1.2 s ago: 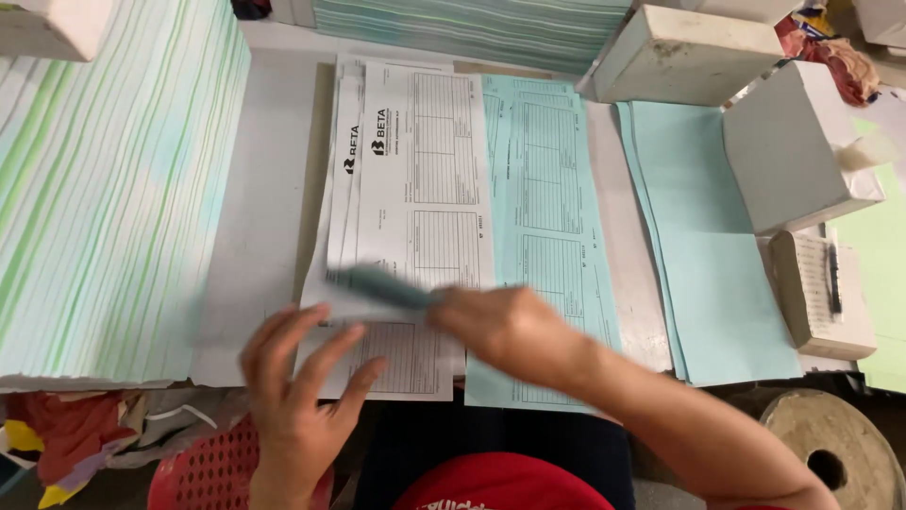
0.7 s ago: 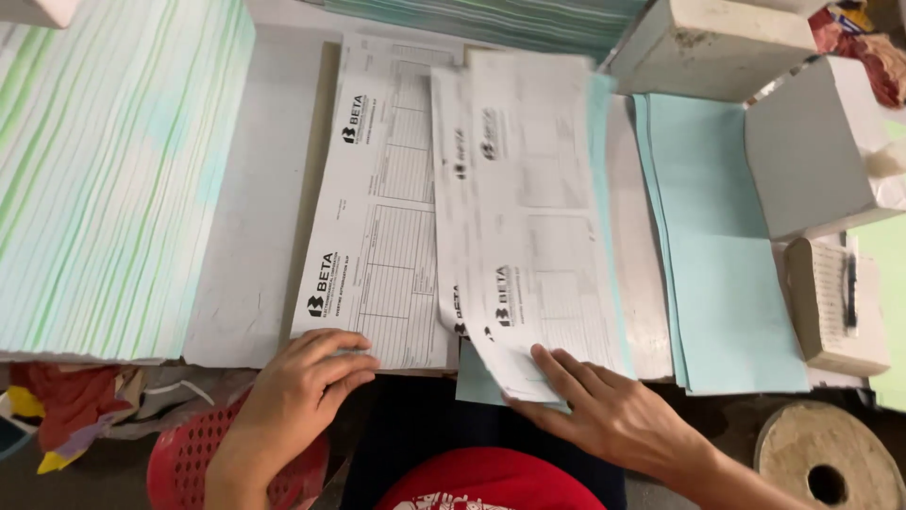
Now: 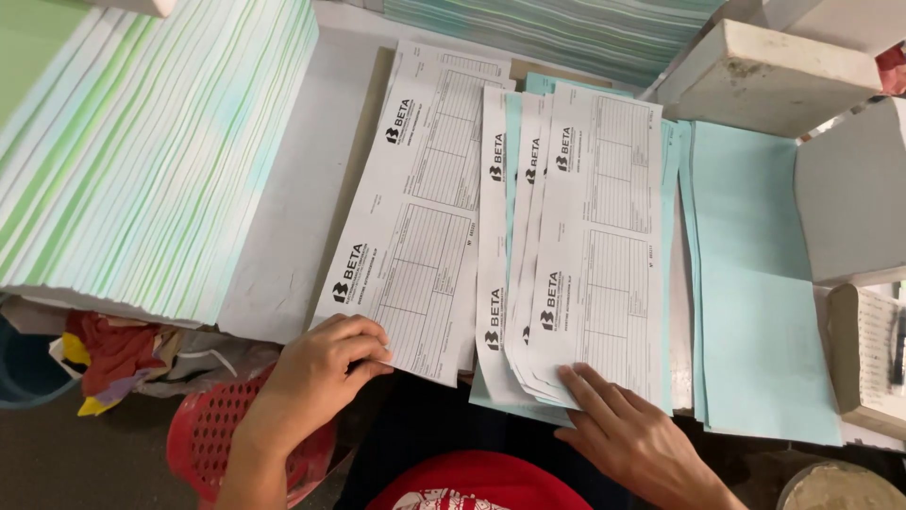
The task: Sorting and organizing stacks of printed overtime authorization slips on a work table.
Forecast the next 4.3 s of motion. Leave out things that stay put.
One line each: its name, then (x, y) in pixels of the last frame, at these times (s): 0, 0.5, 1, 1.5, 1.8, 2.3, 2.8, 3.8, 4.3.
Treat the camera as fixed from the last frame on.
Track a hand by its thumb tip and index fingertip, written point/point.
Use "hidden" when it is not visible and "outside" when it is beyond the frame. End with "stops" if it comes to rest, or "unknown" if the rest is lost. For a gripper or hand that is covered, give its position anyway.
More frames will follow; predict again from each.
bunch of collated white and blue slips: (587, 244) (589, 229) (561, 162) (478, 192) (526, 252) (581, 227) (509, 173) (572, 226) (570, 224)
left hand: (385, 367)/(380, 357) (383, 370)/(382, 356) (395, 367)/(389, 357) (406, 358)/(400, 337) (399, 394)/(394, 340) (378, 373)/(369, 366) (394, 383)/(376, 372) (385, 416)/(401, 352) (385, 418)/(401, 357)
right hand: (571, 433)/(579, 410) (610, 402)/(610, 383) (581, 294)/(529, 269) (475, 351)/(460, 329) (575, 377)/(570, 375) (600, 385)/(602, 372) (492, 331)/(491, 286) (591, 391)/(599, 387) (580, 391)/(589, 382)

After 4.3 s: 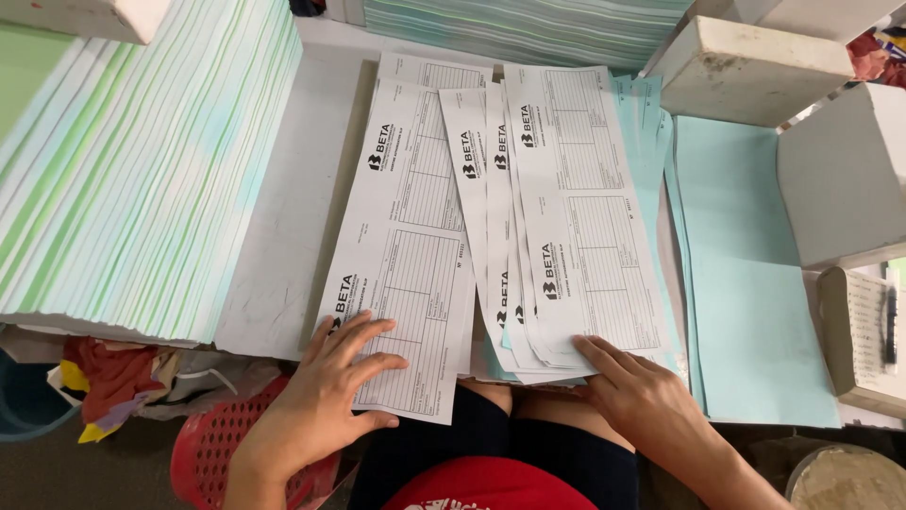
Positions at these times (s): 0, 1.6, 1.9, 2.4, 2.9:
bunch of collated white and blue slips: (569, 227) (640, 184) (559, 144) (564, 216) (523, 239)
left hand: (396, 428)/(408, 366) (306, 216)/(268, 118) (309, 204)/(241, 144) (341, 262)/(327, 232) (349, 284)/(327, 243)
right hand: (588, 392)/(596, 383) outside (883, 306)/(902, 284) (726, 319)/outside (687, 348)/(731, 326)

